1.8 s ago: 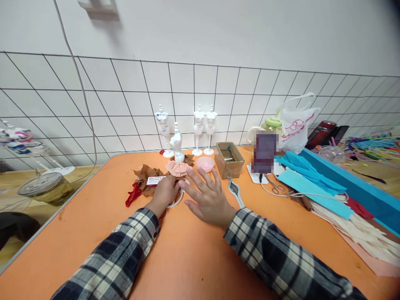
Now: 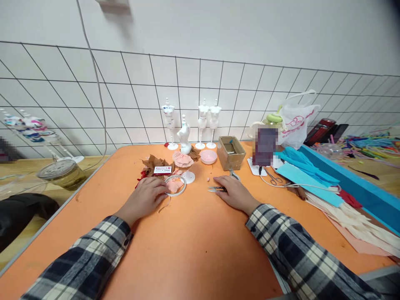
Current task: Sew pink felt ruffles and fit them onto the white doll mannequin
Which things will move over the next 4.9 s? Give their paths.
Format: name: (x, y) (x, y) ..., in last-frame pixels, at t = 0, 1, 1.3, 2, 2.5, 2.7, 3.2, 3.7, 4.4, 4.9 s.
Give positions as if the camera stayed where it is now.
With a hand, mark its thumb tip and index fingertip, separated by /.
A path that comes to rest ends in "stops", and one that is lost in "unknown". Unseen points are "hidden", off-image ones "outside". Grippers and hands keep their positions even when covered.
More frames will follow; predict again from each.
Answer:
white tape roll: (174, 185) (192, 197) (195, 197) (196, 197) (194, 193) (193, 192) (196, 195) (189, 187) (193, 190) (192, 190)
black thread snips: (216, 189) (216, 189) (216, 189) (216, 189) hidden hidden hidden (222, 190) (208, 193) (206, 194)
left hand: (167, 194)/(172, 193) (193, 206)/(196, 202) (201, 209)/(202, 193) (197, 200)/(201, 213) (190, 207)/(199, 203) (188, 207)/(199, 201) (193, 209)/(201, 205) (186, 204)/(195, 197) (188, 199)/(194, 188) (190, 201)/(197, 190)
right hand: (218, 191)/(214, 179) (199, 201)/(197, 199) (199, 203)/(197, 196) (202, 204)/(199, 206) (215, 193)/(214, 196) (214, 193)/(213, 195) (212, 202)/(204, 203) (220, 185)/(218, 187) (208, 194)/(206, 195) (206, 197)/(204, 197)

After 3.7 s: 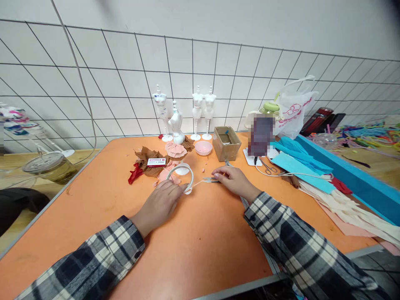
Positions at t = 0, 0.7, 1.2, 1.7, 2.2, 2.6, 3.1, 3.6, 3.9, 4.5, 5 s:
white tape roll: (181, 178) (185, 181) (184, 181) (185, 181) (186, 182) (168, 181) (165, 177) (167, 178) (167, 173) (162, 169) (164, 171)
black thread snips: (214, 180) (199, 181) (196, 183) (198, 184) (197, 187) (213, 175) (214, 175) (222, 176) stops
pink felt piece: (165, 176) (165, 176) (165, 176) (165, 176) (165, 176) (165, 176) (165, 176) (165, 176) (171, 180) (174, 191) (192, 194)
left hand: (179, 195)/(189, 188) (181, 190)/(187, 180) (183, 192)/(190, 181) (183, 193)/(191, 180) (184, 196)/(194, 183) (168, 192)/(177, 190) (161, 179)/(164, 179) (154, 190)/(164, 186) (165, 183)/(166, 182) (159, 180)/(162, 179) (184, 209)/(193, 208)
right hand: (214, 176)/(212, 178) (201, 185)/(200, 185) (199, 188)/(197, 188) (200, 186)/(198, 188) (198, 189)/(198, 190) (211, 178)/(212, 176) (215, 178)/(216, 177) (215, 183)/(206, 171) (187, 181)/(179, 177) (183, 206)/(181, 201) (207, 206)/(198, 210)

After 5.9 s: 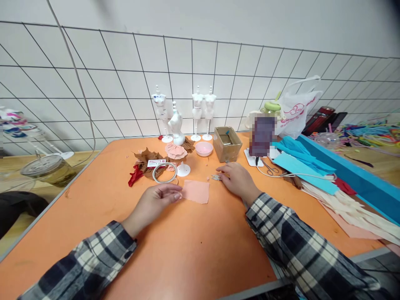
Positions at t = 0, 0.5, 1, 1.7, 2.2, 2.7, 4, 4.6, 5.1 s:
left hand: (181, 196)/(180, 191) (203, 189)/(202, 186) (201, 192)/(202, 190) (195, 185)/(194, 180) (192, 184)/(189, 172) (201, 193)/(202, 188) (194, 204)/(193, 207) (193, 202)/(196, 203) (193, 201)/(196, 202)
right hand: (219, 174)/(217, 172) (208, 181)/(201, 171) (206, 162)/(205, 163) (200, 173)/(198, 173) (195, 183)/(191, 186) (231, 136)/(227, 134) (202, 202)/(201, 205) (201, 202)/(200, 204) (202, 199)/(201, 201)

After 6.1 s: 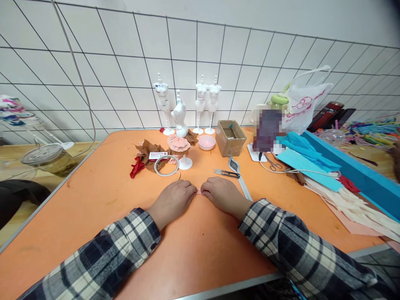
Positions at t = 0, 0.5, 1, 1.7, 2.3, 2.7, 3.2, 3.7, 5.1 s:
pink felt piece: (199, 192) (199, 191) (199, 192) (192, 180) (187, 174) (188, 172) (200, 198) (200, 199) (205, 186)
left hand: (194, 193)/(195, 195) (195, 194)/(197, 194) (197, 192)/(199, 196) (192, 183)/(193, 185) (186, 177)/(187, 178) (188, 176)/(189, 178) (201, 196)/(205, 200) (206, 198)/(209, 201) (200, 191)/(202, 191)
right hand: (204, 191)/(204, 193) (204, 192)/(204, 193) (201, 194)/(202, 195) (230, 172)/(226, 171) (213, 173)/(211, 173) (220, 166)/(224, 148) (206, 181)/(208, 157) (206, 178)/(205, 164) (199, 193)/(205, 193)

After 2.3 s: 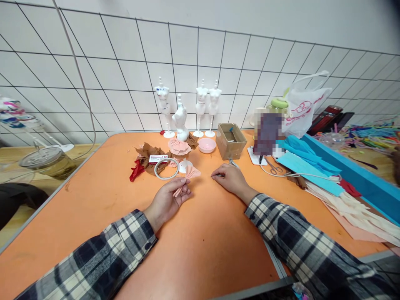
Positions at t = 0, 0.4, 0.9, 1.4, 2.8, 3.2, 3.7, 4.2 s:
pink felt piece: (188, 178) (189, 176) (201, 202) (201, 203) (206, 190) (205, 188) (207, 197) (211, 203)
left hand: (186, 181)/(188, 182) (188, 180)/(189, 181) (202, 201)/(206, 205) (207, 203)/(210, 206) (200, 195)/(203, 195) (201, 192)/(201, 196) (201, 200)/(204, 202) (203, 206)/(206, 205)
right hand: (214, 177)/(212, 176) (221, 169)/(225, 152) (207, 185)/(209, 161) (207, 182)/(206, 168) (200, 198)/(206, 197) (214, 184)/(213, 174) (208, 197)/(208, 198) (205, 200)/(211, 205)

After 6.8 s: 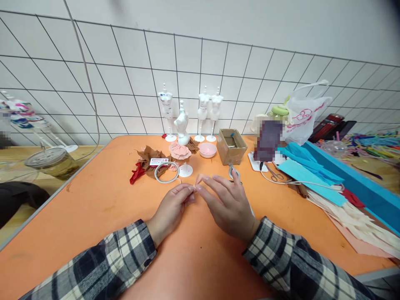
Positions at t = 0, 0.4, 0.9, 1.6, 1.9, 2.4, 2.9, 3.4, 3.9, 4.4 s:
pink felt piece: (196, 187) (205, 189) (203, 198) (204, 197) (205, 203) (205, 204) (204, 204) (201, 205) (202, 205) (194, 197)
left hand: (193, 187)/(196, 194) (201, 195)/(202, 200) (199, 194)/(204, 208) (206, 201)/(204, 205) (205, 202)/(206, 204) (199, 208)/(201, 211) (201, 208)/(207, 194) (201, 205)/(203, 209) (202, 207)/(205, 207) (198, 197)/(199, 199)
right hand: (211, 201)/(198, 193) (200, 198)/(198, 197) (202, 200)/(204, 201) (204, 196)/(205, 198) (204, 198)/(208, 192) (203, 207)/(205, 201) (206, 205)/(209, 203) (203, 206)/(200, 205) (204, 205)/(201, 207) (229, 182)/(226, 183)

